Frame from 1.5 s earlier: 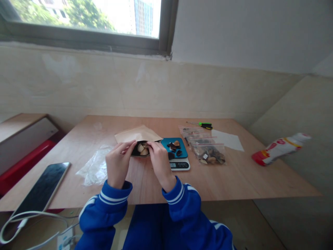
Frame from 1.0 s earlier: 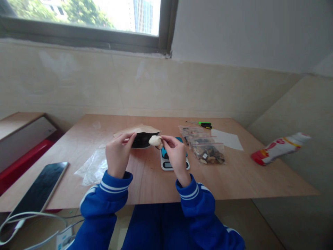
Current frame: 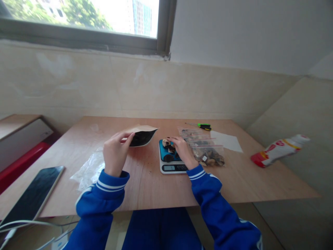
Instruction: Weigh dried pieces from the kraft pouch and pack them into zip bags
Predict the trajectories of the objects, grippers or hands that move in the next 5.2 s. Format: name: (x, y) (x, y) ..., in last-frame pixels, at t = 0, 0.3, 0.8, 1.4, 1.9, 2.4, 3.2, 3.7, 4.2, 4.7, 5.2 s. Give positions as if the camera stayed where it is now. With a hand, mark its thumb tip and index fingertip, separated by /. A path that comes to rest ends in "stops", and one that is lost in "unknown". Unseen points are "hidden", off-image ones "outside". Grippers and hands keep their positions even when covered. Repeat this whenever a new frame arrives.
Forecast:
kraft paper pouch: (139, 135) (138, 135) (137, 135) (133, 134) (133, 133) (131, 132) (132, 133) (133, 135) stops
pale dried slice: (166, 142) (168, 141) (159, 137) (159, 137) (159, 137) (159, 137) (170, 137) (181, 152) stops
small tan dried piece: hidden hidden (166, 131) (166, 131) (166, 131) (174, 133) hidden hidden hidden hidden hidden
left hand: (134, 134)/(133, 136) (133, 135)/(133, 137) (133, 136)/(133, 138) (129, 139)/(129, 140) (130, 143)/(130, 143) (128, 142)/(128, 142) (126, 138)/(125, 138) (128, 140)/(128, 141) (128, 142)/(128, 142) (130, 143)/(129, 143) (134, 149)/(133, 148)
right hand: (175, 144)/(166, 139) (178, 140)/(173, 138) (181, 144)/(179, 142) (181, 142)/(179, 140) (167, 132)/(161, 126) (168, 137)/(165, 132) (170, 139)/(167, 134) (180, 155)/(179, 145) (201, 195)/(196, 189) (199, 195)/(192, 192) (190, 162)/(189, 153)

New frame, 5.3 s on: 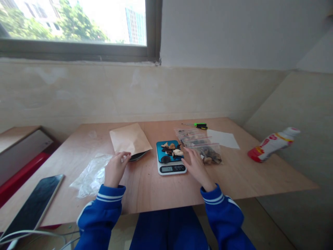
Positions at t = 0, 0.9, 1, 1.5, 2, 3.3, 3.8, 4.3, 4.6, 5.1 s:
clear zip bag: hidden (101, 171) (100, 171) (145, 171) (149, 150) (148, 155) (144, 157) (145, 158) (146, 158) (148, 159)
pale dried slice: (178, 152) (178, 152) (178, 152) (178, 152) (178, 152) (152, 152) (142, 164) (144, 165) (146, 165) (150, 170)
bunch of dark dried slices: (168, 155) (168, 155) (168, 155) (168, 155) (168, 155) (168, 155) (168, 155) (168, 150) (172, 143) (150, 153)
left hand: (131, 155)/(131, 155) (107, 178)/(106, 176) (104, 175)/(102, 174) (138, 176)/(139, 176) (143, 154)/(143, 158) (143, 156)/(143, 158) (134, 161)/(132, 155) unknown
right hand: (183, 157)/(182, 147) (197, 175)/(194, 167) (191, 179)/(185, 173) (153, 171)/(153, 175) (172, 158)/(173, 141) (148, 156)/(146, 146) (160, 164)/(161, 141) (165, 151)/(163, 147) (168, 143)/(168, 139) (150, 151)/(148, 140)

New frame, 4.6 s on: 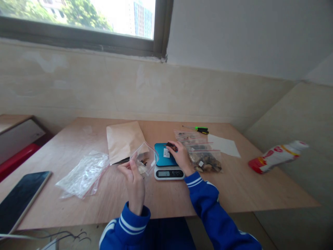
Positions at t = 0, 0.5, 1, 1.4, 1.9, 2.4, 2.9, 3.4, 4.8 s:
clear zip bag: (143, 161) (144, 163) (155, 180) (162, 180) (165, 189) (164, 186) (164, 191) (165, 199) (166, 198)
pale dried slice: (142, 169) (146, 176) (152, 185) (151, 186) (150, 191) hidden hidden hidden (155, 197)
bunch of dark dried slices: (172, 147) (148, 158) (161, 182) (168, 184) (171, 196) (163, 191) (163, 196) (166, 205) (174, 209)
right hand: (168, 146)/(167, 142) (148, 156)/(147, 143) (167, 163)/(164, 163) (183, 160)/(180, 160) (189, 175)/(185, 178) (163, 177)/(162, 172) (161, 175)/(159, 177) (161, 182)/(161, 184) (185, 184)/(177, 188)

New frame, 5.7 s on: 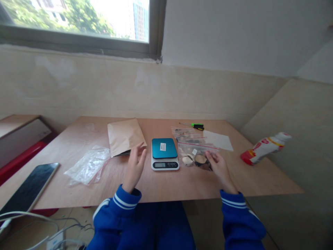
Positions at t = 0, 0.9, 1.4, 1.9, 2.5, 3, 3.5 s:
handful of dark and brown dried slices: hidden hidden hidden hidden (162, 136) (163, 146) (160, 145)
left hand: (145, 150)/(145, 143) (125, 130)/(127, 129) (133, 146)/(138, 141) (132, 143)/(134, 139) (124, 127)/(124, 126) (124, 129)/(125, 128) (126, 131)/(126, 130)
right hand: (205, 152)/(204, 152) (134, 145)/(129, 143) unknown

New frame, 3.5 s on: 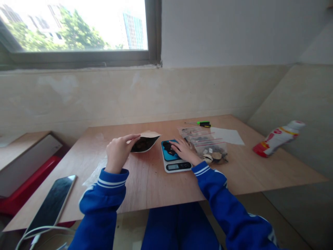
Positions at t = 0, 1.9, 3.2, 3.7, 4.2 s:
kraft paper pouch: (143, 141) (140, 146) (141, 142) (140, 148) (140, 148)
left hand: (137, 138)/(137, 136) (139, 151)/(138, 147) (140, 145)/(138, 141) (141, 160)/(141, 153) (141, 157)/(140, 151)
right hand: (173, 145)/(170, 141) (141, 158)/(135, 158) (166, 155)/(155, 156) (135, 159)/(130, 152) (144, 160)/(138, 160)

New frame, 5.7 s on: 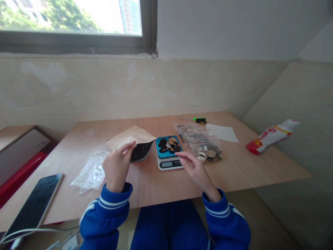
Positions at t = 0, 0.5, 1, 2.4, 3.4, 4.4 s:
kraft paper pouch: (132, 141) (131, 146) (132, 148) (128, 141) stops
clear zip bag: hidden hidden hidden hidden (99, 171) (148, 162)
left hand: (133, 146)/(130, 142) (131, 159)/(130, 153) (130, 163)/(132, 155) (127, 149)/(126, 145) (107, 172)/(106, 172) (139, 163)/(137, 169)
right hand: (180, 160)/(175, 155) (133, 167)/(125, 161) (129, 159)/(123, 152) (176, 178)/(169, 177) (179, 196)/(171, 195) (168, 165)/(165, 163)

